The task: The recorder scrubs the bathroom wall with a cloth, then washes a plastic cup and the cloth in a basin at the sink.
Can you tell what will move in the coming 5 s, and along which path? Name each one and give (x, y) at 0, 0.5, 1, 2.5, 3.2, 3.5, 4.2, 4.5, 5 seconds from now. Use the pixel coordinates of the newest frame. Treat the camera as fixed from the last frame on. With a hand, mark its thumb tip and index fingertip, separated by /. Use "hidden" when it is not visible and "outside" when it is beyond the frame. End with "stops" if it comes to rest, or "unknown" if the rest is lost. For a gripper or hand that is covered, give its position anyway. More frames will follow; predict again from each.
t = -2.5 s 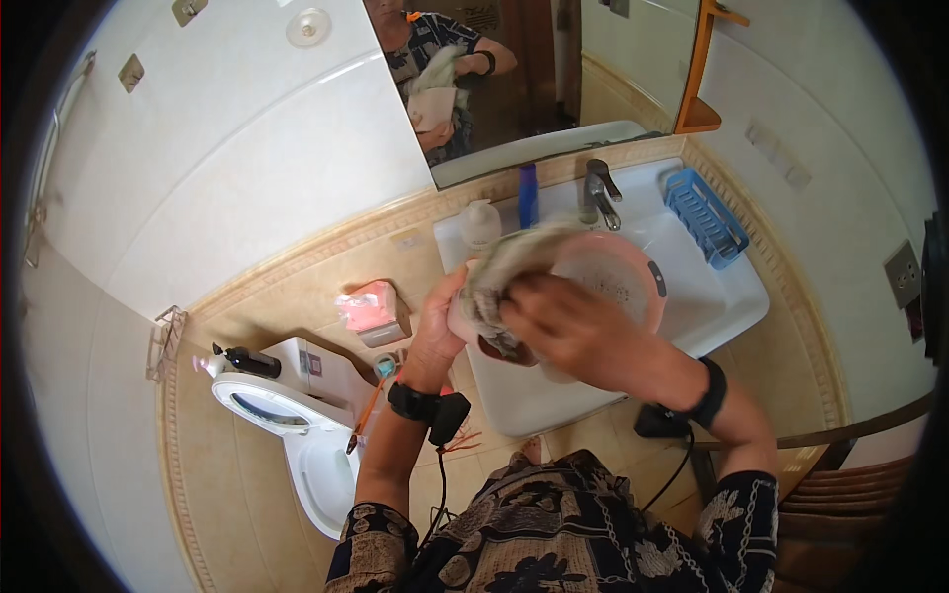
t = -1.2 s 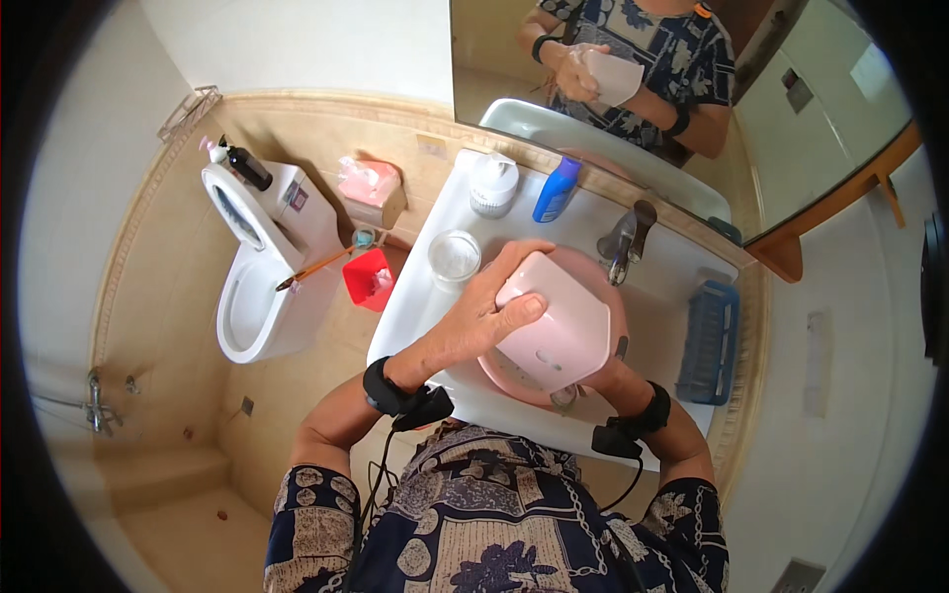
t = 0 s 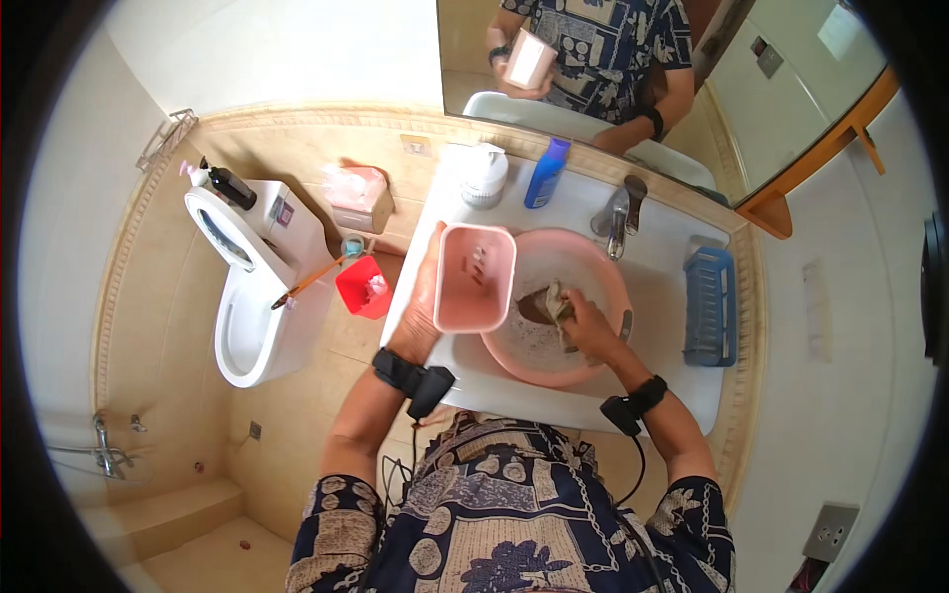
pink plastic holder cup: (474, 277) (502, 294) (539, 282) (545, 311) (552, 301) (551, 305) (547, 304) (541, 310) (564, 287)
pale green cleaning cloth: (552, 307) (549, 349) (614, 290) hidden hidden (547, 350) (547, 361) (551, 357) (593, 330)
left hand: (445, 228)/(490, 235) (475, 227)/(543, 242) (514, 235)/(547, 247) (540, 270)/(542, 282) (528, 267)/(545, 269) (538, 270)/(537, 272) (535, 281)/(540, 271) (526, 280)/(527, 280) (559, 274)/(551, 254)
right hand: (564, 316)/(561, 294) (549, 359)/(541, 329) (649, 295)/(642, 257) (531, 332)/(515, 305) (538, 329)/(521, 301) (532, 331)/(516, 302) (533, 344)/(521, 291) (534, 336)/(526, 308) (553, 335)/(560, 289)

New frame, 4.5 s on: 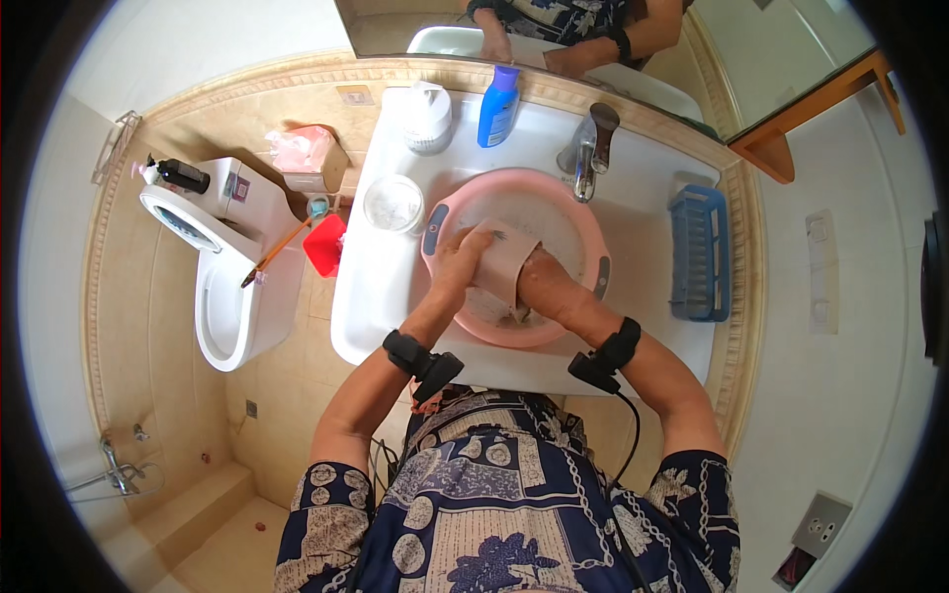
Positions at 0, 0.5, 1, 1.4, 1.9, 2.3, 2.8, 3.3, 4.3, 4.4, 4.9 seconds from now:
pink plastic holder cup: (504, 262) (522, 239) (473, 223) (500, 224) (491, 231) (498, 217) (518, 246) (526, 255) (517, 257) (508, 255) (500, 226)
pale green cleaning cloth: (520, 313) (564, 282) (535, 297) (516, 296) (576, 276) (536, 223) hidden hidden hidden hidden (539, 274)
left hand: (483, 231)/(488, 229) (513, 226)/(507, 200) (453, 191)/(462, 189) (460, 180)/(504, 180) (461, 180)/(503, 182) (468, 187)/(512, 180) (486, 218)/(504, 219) (500, 224)/(511, 233) (486, 232)/(496, 228) (477, 231)/(489, 229) (470, 201)/(505, 201)
right hand: (501, 290)/(489, 260) (519, 290)/(524, 238) (554, 295)/(522, 271) (531, 317)/(516, 297) (607, 281)/(592, 257) (568, 263)/(557, 205) (530, 288)/(510, 280) (512, 284)/(497, 252) (505, 280)/(487, 265) (512, 287)/(492, 278) (538, 302)/(528, 286)

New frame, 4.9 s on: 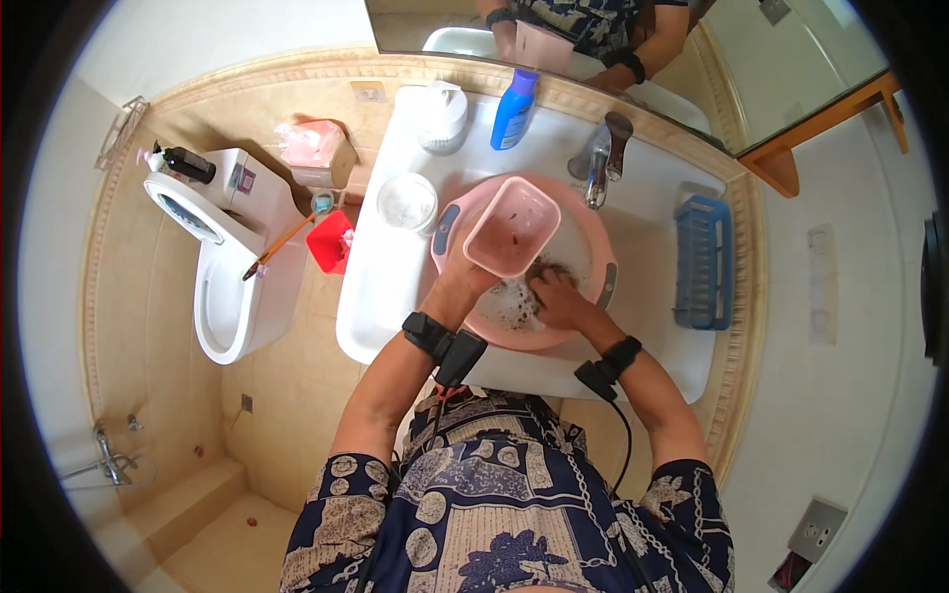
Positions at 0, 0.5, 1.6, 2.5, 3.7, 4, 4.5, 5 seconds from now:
pink plastic holder cup: (512, 228) (481, 228) (495, 231) (531, 248) (489, 233) (502, 225) (507, 249) (488, 235)
pale green cleaning cloth: (546, 277) (552, 298) (515, 258) (553, 262) (530, 270) (531, 256) (542, 228) (539, 275)
left hand: (484, 202)/(518, 203) (494, 206)/(522, 208) (457, 213)/(487, 207) (498, 229)/(495, 233) (445, 209)/(489, 204) (468, 211)/(508, 201) (478, 230)/(502, 222) (443, 215)/(496, 206)
right hand: (543, 304)/(534, 289) (569, 301)/(560, 281) (507, 293)/(474, 266) (504, 288)/(501, 267) (533, 284)/(529, 263) (531, 274)/(535, 243) (539, 218)/(549, 202) (527, 298)/(522, 276)

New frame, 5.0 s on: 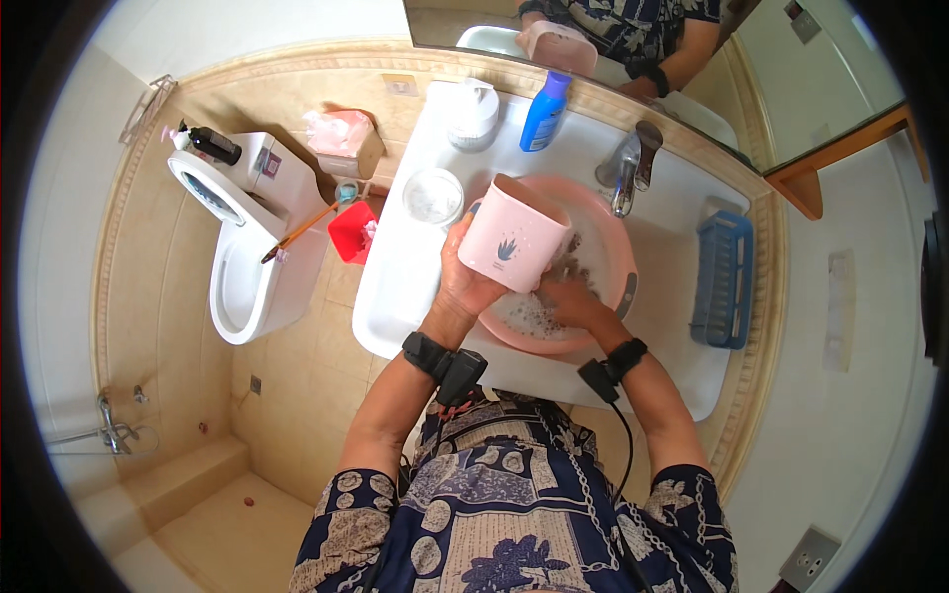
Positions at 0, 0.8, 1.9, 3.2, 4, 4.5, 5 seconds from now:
pink plastic holder cup: (513, 234) (536, 215) (538, 240) (543, 239) (579, 242) (551, 233) (587, 231)
pale green cleaning cloth: (560, 279) (556, 244) (590, 241) (558, 280) stops
left hand: (470, 211)/(523, 206) (537, 245)/(519, 201) (546, 251)/(509, 199) (506, 214)/(527, 215) (566, 234)/(565, 233) (538, 225)/(530, 223) (573, 221)/(577, 217)
right hand: (547, 301)/(543, 278) (552, 249)/(563, 218) (602, 226)/(593, 208) (562, 235)/(556, 228) (631, 186)/(633, 153) (635, 236)/(639, 224) (649, 177)/(649, 161)

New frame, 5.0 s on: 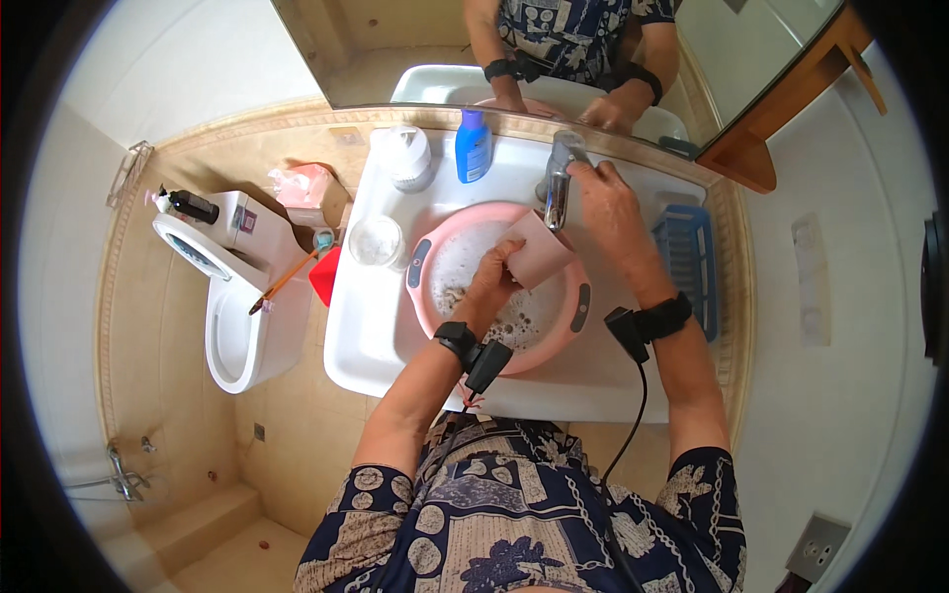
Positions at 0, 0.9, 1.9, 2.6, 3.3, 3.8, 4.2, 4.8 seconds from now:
pink plastic holder cup: (535, 249) (539, 252) (483, 235) (556, 288) (598, 253) (532, 268) (531, 293) (614, 207)
left hand: (517, 242)/(526, 237) (512, 231)/(527, 237) (472, 239)/(445, 226) (530, 276)/(537, 271) (545, 258)/(554, 252) (513, 235)/(525, 227) (487, 250)/(491, 244) (536, 284)/(539, 285)
right hand: (577, 186)/(574, 171) (573, 233)/(561, 216) (542, 223)/(529, 225) (596, 262)/(586, 255) (613, 255)/(629, 244) (557, 249)/(548, 251) (562, 291)/(542, 283) (601, 204)/(647, 189)

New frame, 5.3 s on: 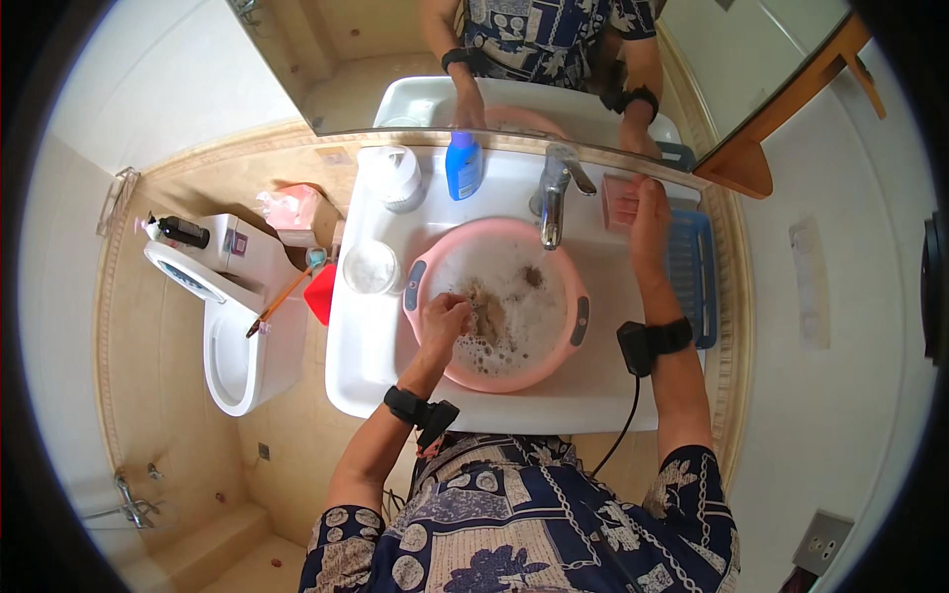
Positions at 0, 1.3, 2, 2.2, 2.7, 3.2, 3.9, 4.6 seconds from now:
pale green cleaning cloth: (482, 313) (456, 333) (478, 335) (493, 326) (472, 320) (459, 324) (488, 338) hidden
left hand: (466, 303)/(468, 302) (471, 303)/(467, 305) (509, 296)/(508, 287) (502, 287)/(506, 288) (477, 302)/(461, 300) (488, 277)/(503, 271) (482, 319)/(483, 311) (471, 337)/(469, 316)
right hand: (632, 186)/(629, 179) (501, 315)/(494, 303) (505, 288)/(508, 293) (517, 274)/(520, 275) (513, 317)/(511, 304) (486, 301)/(490, 304) (497, 293)/(500, 293) (437, 354)/(432, 340)

